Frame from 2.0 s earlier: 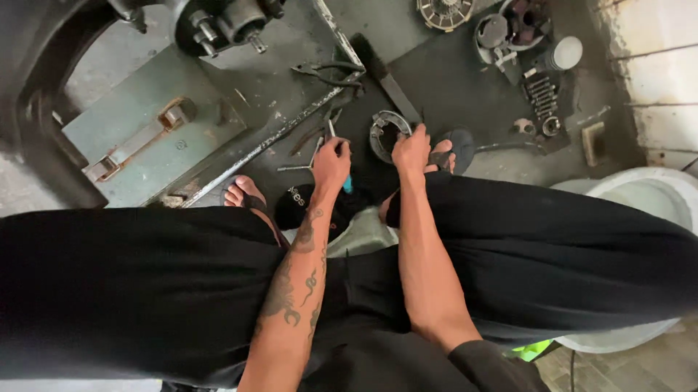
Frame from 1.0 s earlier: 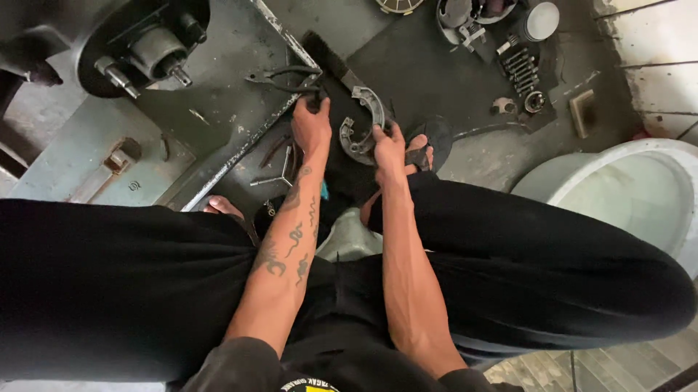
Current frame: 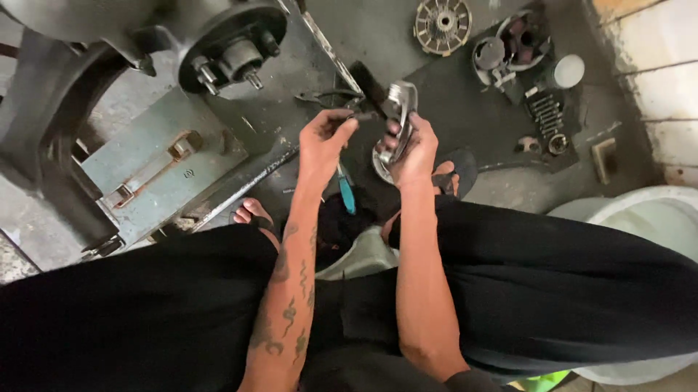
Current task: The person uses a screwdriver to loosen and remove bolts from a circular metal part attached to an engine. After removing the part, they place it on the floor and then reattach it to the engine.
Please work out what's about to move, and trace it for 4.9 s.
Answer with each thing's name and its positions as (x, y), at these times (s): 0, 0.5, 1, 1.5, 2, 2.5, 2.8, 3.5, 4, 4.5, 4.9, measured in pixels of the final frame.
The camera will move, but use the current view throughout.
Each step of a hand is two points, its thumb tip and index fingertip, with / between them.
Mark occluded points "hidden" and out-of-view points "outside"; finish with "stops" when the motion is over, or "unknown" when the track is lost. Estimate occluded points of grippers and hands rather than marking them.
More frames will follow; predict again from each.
curved silver brake shoe: (402, 122) (372, 121) (376, 118) (377, 121) (371, 123) (372, 121) (373, 122) (366, 122) (363, 115) (369, 125) (365, 124)
small dark coil spring: (359, 115) (329, 124) (342, 119) (343, 121) (340, 117) (337, 115) (338, 115) (339, 116) (339, 118) (338, 120) (333, 115)
left hand: (353, 122)/(351, 118) (317, 127)/(316, 123) (338, 125)/(339, 113) (341, 130)/(342, 115) (339, 126)/(334, 110) (334, 124)/(322, 114) (336, 124)/(325, 116) (336, 120)/(326, 116) (340, 118)/(343, 122) (335, 121)/(336, 110) (327, 121)/(331, 109)
right hand: (413, 113)/(401, 115) (379, 108)/(368, 114) (375, 107)/(372, 122) (377, 110)/(372, 126) (371, 110)/(367, 124) (384, 120)/(379, 125) (380, 115)/(375, 128) (368, 116)/(364, 131) (366, 120)/(366, 117) (364, 120)/(361, 116) (370, 117)/(379, 85)

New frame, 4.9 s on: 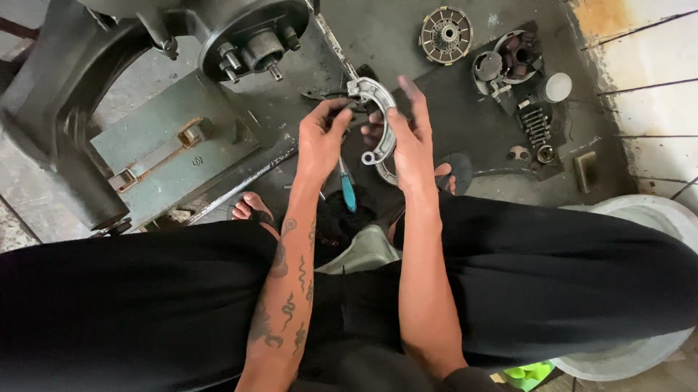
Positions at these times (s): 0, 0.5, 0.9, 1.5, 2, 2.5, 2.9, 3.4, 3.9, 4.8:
curved silver brake shoe: (385, 117) (388, 119) (376, 112) (400, 105) (361, 134) (331, 131) (319, 133) (332, 135) (322, 131) (332, 135)
curved silver brake shoe: (386, 174) (386, 174) (386, 174) (386, 174) (386, 174) (385, 164) (398, 122) (407, 126) (409, 129) (386, 115)
small dark coil spring: (353, 107) (353, 108) (344, 109) (330, 110) (317, 111) (299, 113) (291, 113) (305, 113) (291, 113) (310, 120)
left hand: (347, 112)/(350, 101) (348, 113)/(349, 105) (352, 127)/(361, 118) (319, 111)/(334, 118) (341, 112)/(330, 120) (324, 110)/(310, 125) (318, 112)/(301, 123) (330, 107)/(314, 123) (317, 107)/(301, 122) (333, 116)/(319, 127)
right hand: (391, 109)/(400, 80) (400, 111)/(397, 92) (400, 114)/(373, 110) (409, 113)/(405, 107) (371, 132)/(360, 140) (367, 180)/(389, 163) (414, 121)/(421, 119) (410, 103)/(407, 116) (419, 119)/(411, 108) (391, 119)/(389, 126)

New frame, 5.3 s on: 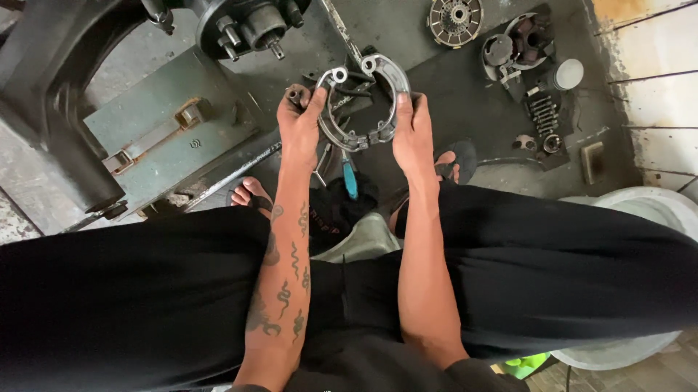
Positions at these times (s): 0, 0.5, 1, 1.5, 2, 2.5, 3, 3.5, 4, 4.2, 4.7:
curved silver brake shoe: (326, 115) (351, 145) (356, 160) stops
curved silver brake shoe: (399, 95) (412, 107) (402, 100) (401, 81) (400, 78) (398, 80) (399, 79) (402, 76) (403, 77) (400, 77) (389, 82)
small dark coil spring: (294, 96) (330, 132) (344, 138) (355, 93) (363, 107) (363, 111) (358, 109) (355, 108) (357, 112) stops
left hand: (318, 88)/(305, 106) (346, 131)/(338, 138) (350, 145)/(342, 141) (347, 101)/(354, 99) (359, 111)/(363, 94) (360, 109)/(366, 96) (356, 116)/(363, 98) (365, 117)/(367, 94) (363, 117)/(368, 101) (362, 115)/(365, 100) (365, 109)/(362, 101)
right hand: (402, 98)/(395, 109) (414, 113)/(415, 119) (405, 109)/(405, 110) (395, 99)/(404, 82) (395, 91)/(405, 68) (393, 94)/(405, 75) (395, 93)/(405, 71) (397, 90)/(408, 65) (396, 91)/(407, 68) (394, 90)/(406, 67) (391, 93)/(401, 70)

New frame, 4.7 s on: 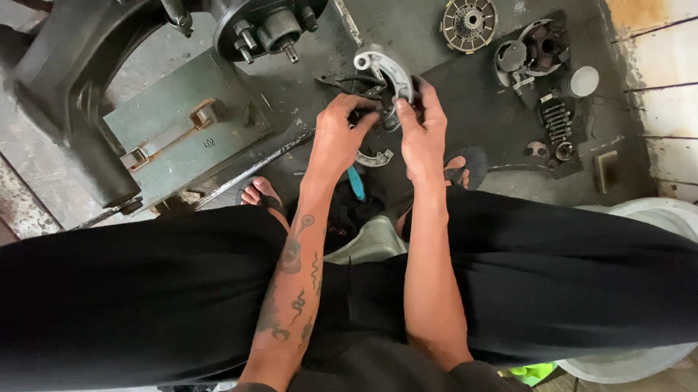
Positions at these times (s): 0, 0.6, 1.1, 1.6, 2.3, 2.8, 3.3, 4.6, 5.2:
curved silver brake shoe: (366, 160) (366, 160) (366, 160) (351, 139) (354, 122) (373, 127) (324, 111) (306, 106) (299, 110)
curved silver brake shoe: (400, 85) (427, 83) (436, 88) (432, 86) (440, 91) (462, 91) (418, 80) (412, 79) (409, 79)
small dark coil spring: (364, 115) (391, 116) (397, 120) (394, 119) (401, 123) (419, 124) (380, 117) (374, 113) (374, 109)
left hand: (375, 112)/(373, 103) (344, 106)/(343, 120) (351, 144)/(342, 147) (342, 141)/(327, 137) (365, 138)/(348, 121) (361, 116)/(356, 109) (337, 91)/(332, 69) (336, 86)/(328, 72) (329, 85)/(331, 71)
right hand: (402, 96)/(412, 73) (424, 93)/(440, 77) (435, 97)/(449, 81) (432, 97)/(444, 81) (439, 103)/(451, 87) (457, 106)/(465, 91) (418, 93)/(417, 72) stops

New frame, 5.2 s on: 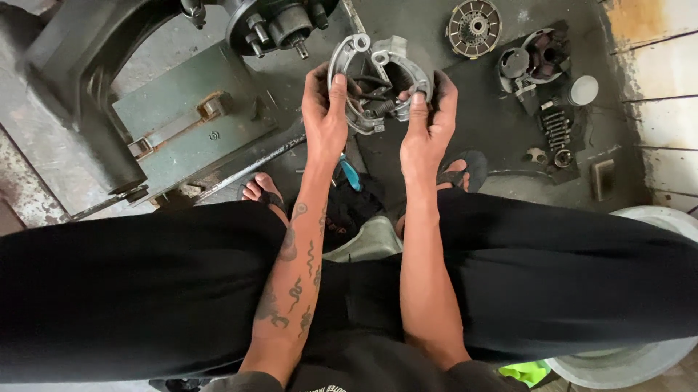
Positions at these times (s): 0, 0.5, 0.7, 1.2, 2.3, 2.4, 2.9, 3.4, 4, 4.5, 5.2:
curved silver brake shoe: (338, 84) (342, 81) (345, 80) (353, 86) (363, 86) (361, 86) (353, 91) (346, 87) (345, 83) (350, 83) (316, 84)
curved silver brake shoe: (418, 78) (424, 76) (423, 75) (426, 82) (434, 81) (436, 79) (439, 80) (425, 84) (432, 82) (433, 81) (398, 69)
small dark coil spring: (382, 107) (387, 105) (387, 103) (392, 112) (394, 110) (393, 108) (393, 113) (382, 119) (387, 116) (392, 115) (361, 101)
left hand: (339, 81)/(341, 68) (343, 82)/(344, 67) (370, 92)/(345, 61) (379, 104)/(350, 59) (387, 105)/(353, 83) (385, 106)/(355, 85) (355, 90)/(359, 82) (348, 86)/(357, 72) (363, 88)/(359, 72) (378, 109)/(352, 66) (340, 108)/(309, 78)
right hand: (421, 94)/(430, 73) (426, 93)/(436, 72) (426, 93)/(437, 72) (430, 91)/(435, 69) (435, 94)/(434, 82) (434, 92)/(432, 84) (438, 91)/(436, 85) (425, 94)/(419, 86) (431, 94)/(427, 84) (436, 97)/(437, 77) (388, 88)/(404, 63)

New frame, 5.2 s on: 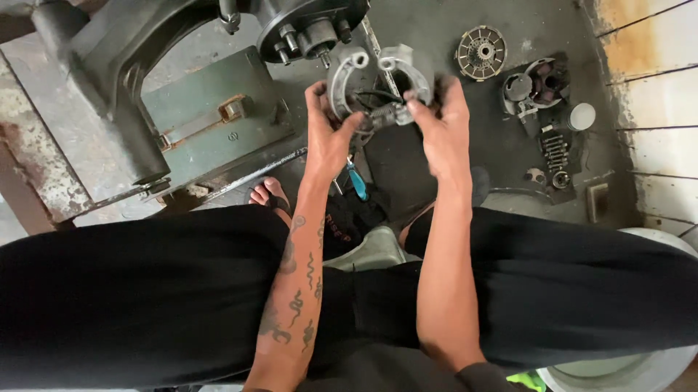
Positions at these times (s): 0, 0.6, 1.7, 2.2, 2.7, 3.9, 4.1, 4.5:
curved silver brake shoe: (338, 93) (327, 101) (319, 86) (309, 81) (305, 81) (289, 80) stops
curved silver brake shoe: (418, 83) (351, 42) (319, 33) (323, 44) (313, 40) (308, 39) (310, 44) (307, 50)
left hand: (359, 117)/(332, 87) (335, 112)/(322, 110) (327, 96)/(313, 85) (316, 97)/(300, 79) (309, 92)/(296, 75) (292, 90)/(278, 70) (291, 92)/(281, 67) (289, 94)/(275, 69)
right hand: (407, 100)/(423, 78) (368, 62)/(372, 41) (356, 33)/(339, 10) (364, 27)/(338, 11) (355, 27)/(327, 15) (315, 61)/(317, 12) (324, 59)/(321, 20) (322, 60)/(318, 38)

